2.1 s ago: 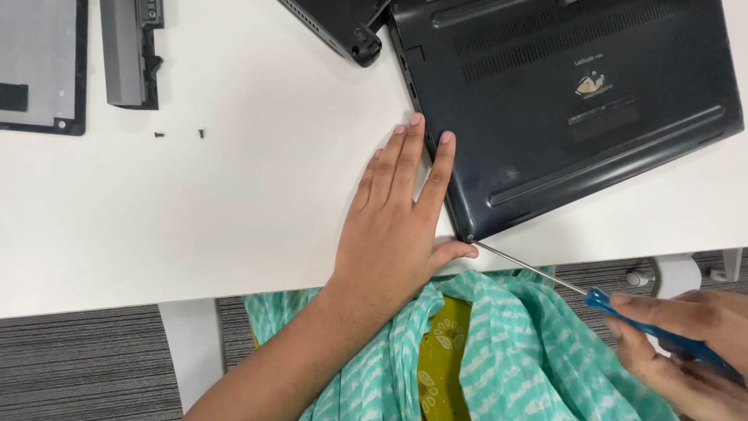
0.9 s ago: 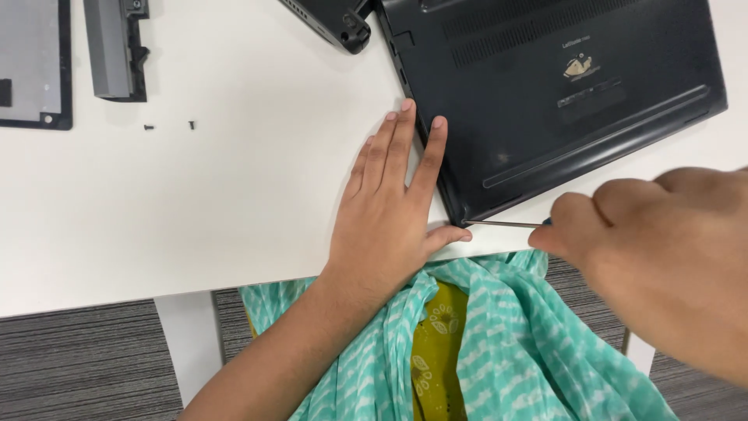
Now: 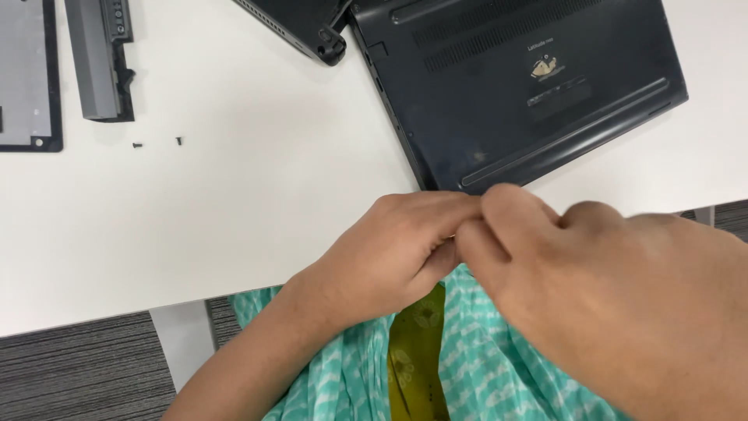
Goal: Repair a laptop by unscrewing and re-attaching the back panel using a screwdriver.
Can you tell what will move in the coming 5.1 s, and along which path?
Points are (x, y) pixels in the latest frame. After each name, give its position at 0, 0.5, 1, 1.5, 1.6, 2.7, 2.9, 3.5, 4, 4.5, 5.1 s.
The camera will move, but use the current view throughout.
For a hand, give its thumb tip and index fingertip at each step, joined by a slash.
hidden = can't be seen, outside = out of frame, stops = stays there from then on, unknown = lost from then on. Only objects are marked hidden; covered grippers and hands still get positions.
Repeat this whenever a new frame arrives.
blue-handled screwdriver: (524, 232) (522, 240) (498, 233) (478, 219) (477, 224) (473, 224) (473, 219) (491, 209) (551, 205) (601, 229) (581, 215)
left hand: (468, 249)/(495, 214) (499, 245)/(505, 233) (490, 254)/(505, 211) (490, 234)/(502, 203) (495, 243)/(485, 216) (476, 252)/(505, 195) (485, 252)/(505, 219) (527, 249)/(495, 196) (412, 238)/(421, 164) (427, 228)/(420, 157) (434, 223)/(422, 159)
right hand: (547, 258)/(548, 231) (519, 270)/(590, 261) (550, 255)/(579, 231) (549, 248)/(551, 208) (550, 252)/(551, 224) (517, 258)/(544, 239) (536, 249)/(534, 252) (549, 235)/(573, 213) (590, 232)/(570, 189) (655, 236)/(673, 230) (588, 237)/(586, 224)

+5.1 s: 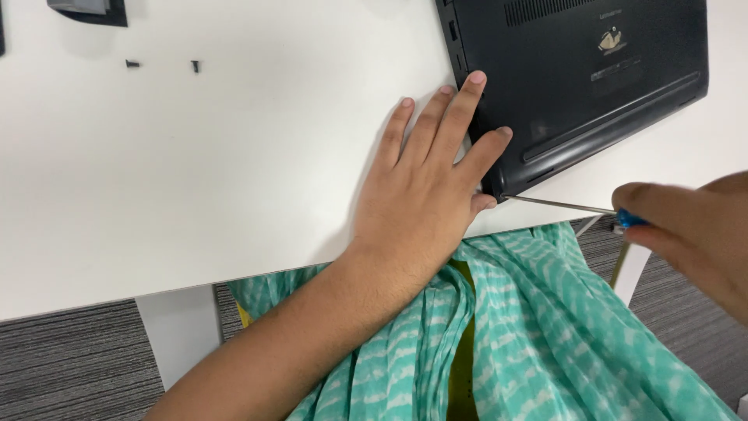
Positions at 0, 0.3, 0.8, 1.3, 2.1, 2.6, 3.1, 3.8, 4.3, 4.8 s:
black Latitude laptop: (579, 68) (564, 69) (571, 53) (588, 37) (516, 49) (523, 62) (546, 60) (568, 50) (554, 33) (578, 41)
blue-handled screwdriver: (623, 216) (606, 204) (632, 222) (695, 192) outside (736, 120) (733, 142) (697, 144) (622, 159) (637, 183)
left hand: (494, 205)/(501, 133) (492, 213)/(484, 126) (514, 196)/(509, 94) (494, 143)/(470, 100) (454, 160)/(421, 111) (459, 160)/(435, 118) (481, 156)/(455, 108) (540, 138)/(509, 77) (534, 137)/(501, 81) (505, 58)/outside
right hand: (627, 240)/(624, 226) (661, 207)/(609, 203) (638, 225)/(634, 216) (699, 195)/(673, 187) outside/(734, 91) outside/(722, 119) (741, 140)/(720, 139) (707, 146)/(700, 134) (628, 154)/(601, 123) (639, 182)/(610, 148)

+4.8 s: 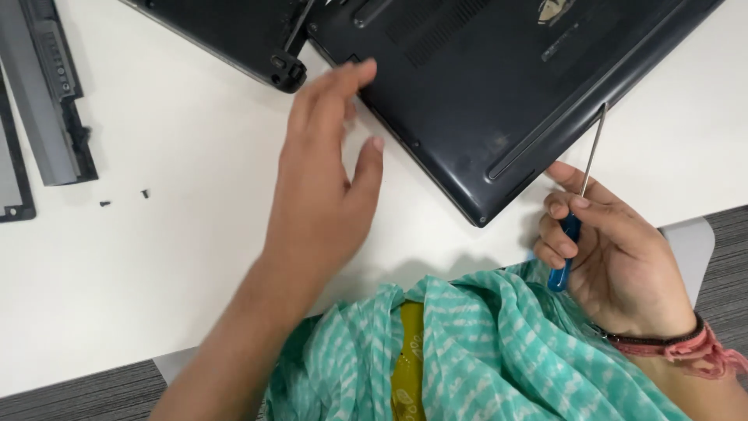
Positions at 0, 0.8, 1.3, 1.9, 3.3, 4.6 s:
black Latitude laptop: (503, 64) (509, 92) (463, 117) (451, 115) (427, 94) (423, 104)
blue-handled screwdriver: (581, 199) (643, 187) (582, 234) (581, 239) (494, 259) (496, 224)
left hand: (375, 141)/(368, 61) (406, 202)/(352, 130) (403, 279)/(438, 233) (398, 280)/(441, 232) (411, 271)/(425, 222) (522, 250)/(493, 200)
right hand: (580, 199)/(547, 167) (633, 192)/(619, 140) (615, 257)/(600, 230) (624, 278)/(620, 260) (545, 285)/(536, 291) (544, 296)/(518, 210)

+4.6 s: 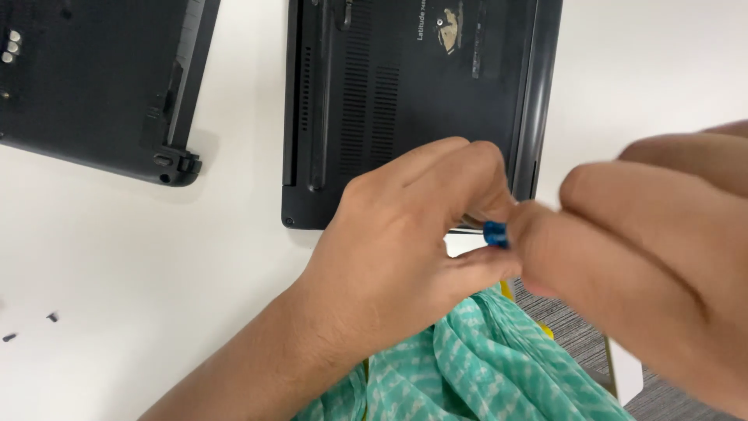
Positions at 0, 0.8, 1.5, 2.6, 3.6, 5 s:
black Latitude laptop: (418, 88) (418, 88) (418, 88) (418, 88) (418, 88) (405, 125)
blue-handled screwdriver: (496, 234) (500, 246) (585, 228) (572, 245) (549, 250) (566, 220)
left hand: (524, 263)/(495, 208) (506, 272)/(568, 168) (584, 282)/(610, 231) (582, 290)/(570, 229) (564, 291)/(559, 239) (382, 231)/(402, 192)
right hand: (543, 310)/(521, 220) (550, 307)/(551, 307) (623, 254)/(650, 261) (620, 273)/(639, 269) (577, 314)/(580, 245) (596, 239)/(567, 212)

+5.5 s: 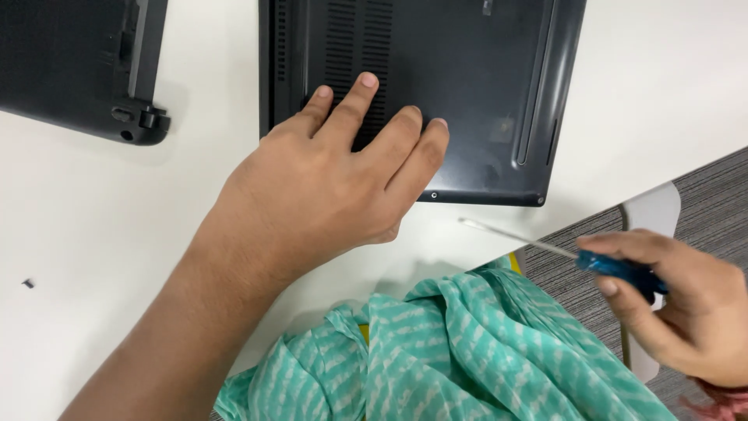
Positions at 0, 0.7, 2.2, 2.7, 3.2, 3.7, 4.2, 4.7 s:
black Latitude laptop: (418, 70) (453, 59) (415, 69) (412, 59) (408, 66) (422, 60) (429, 47) (410, 32)
blue-handled screwdriver: (579, 257) (577, 194) (632, 310) (620, 316) (615, 311) (637, 303) (570, 259) (604, 271)
left hand: (401, 165)/(431, 120) (447, 162)/(491, 149) (487, 215)/(496, 178) (485, 200)/(496, 178) (487, 205)/(495, 180) (495, 217)/(506, 181) (490, 223)/(504, 185) (487, 222)/(498, 186)
right hand: (598, 280)/(594, 244) (575, 203)/(597, 187) (628, 346)/(637, 314) (613, 355)/(621, 306) (604, 334)/(619, 299) (617, 328)/(623, 288) (646, 295)/(611, 261) (608, 287)/(629, 315)

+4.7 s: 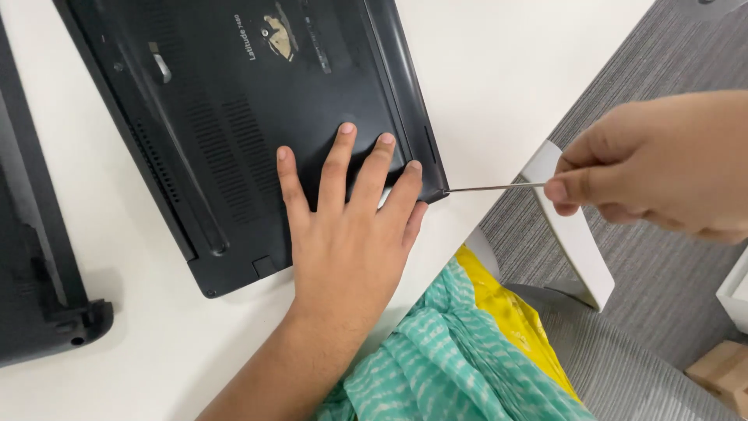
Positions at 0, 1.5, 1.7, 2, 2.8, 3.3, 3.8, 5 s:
black Latitude laptop: (259, 111) (274, 114) (276, 114) (274, 118) (274, 106) (266, 105) (258, 105) (250, 95)
blue-handled screwdriver: (543, 185) (591, 209) (592, 208) (583, 207) (558, 212) (526, 189) (503, 180) (526, 160)
left hand: (422, 207)/(413, 175) (437, 211)/(424, 178) (440, 211)/(425, 177) (437, 211)/(425, 180) (439, 210)/(428, 179) (437, 209)/(424, 176) (432, 207)/(419, 174) (430, 202)/(414, 169)
right hand: (552, 196)/(583, 207) (593, 230)/(599, 212) (589, 231)/(594, 209) (585, 230)/(587, 201) (581, 245)/(587, 225) (571, 201)/(592, 183) (578, 178)/(582, 160) (579, 147)/(535, 121)

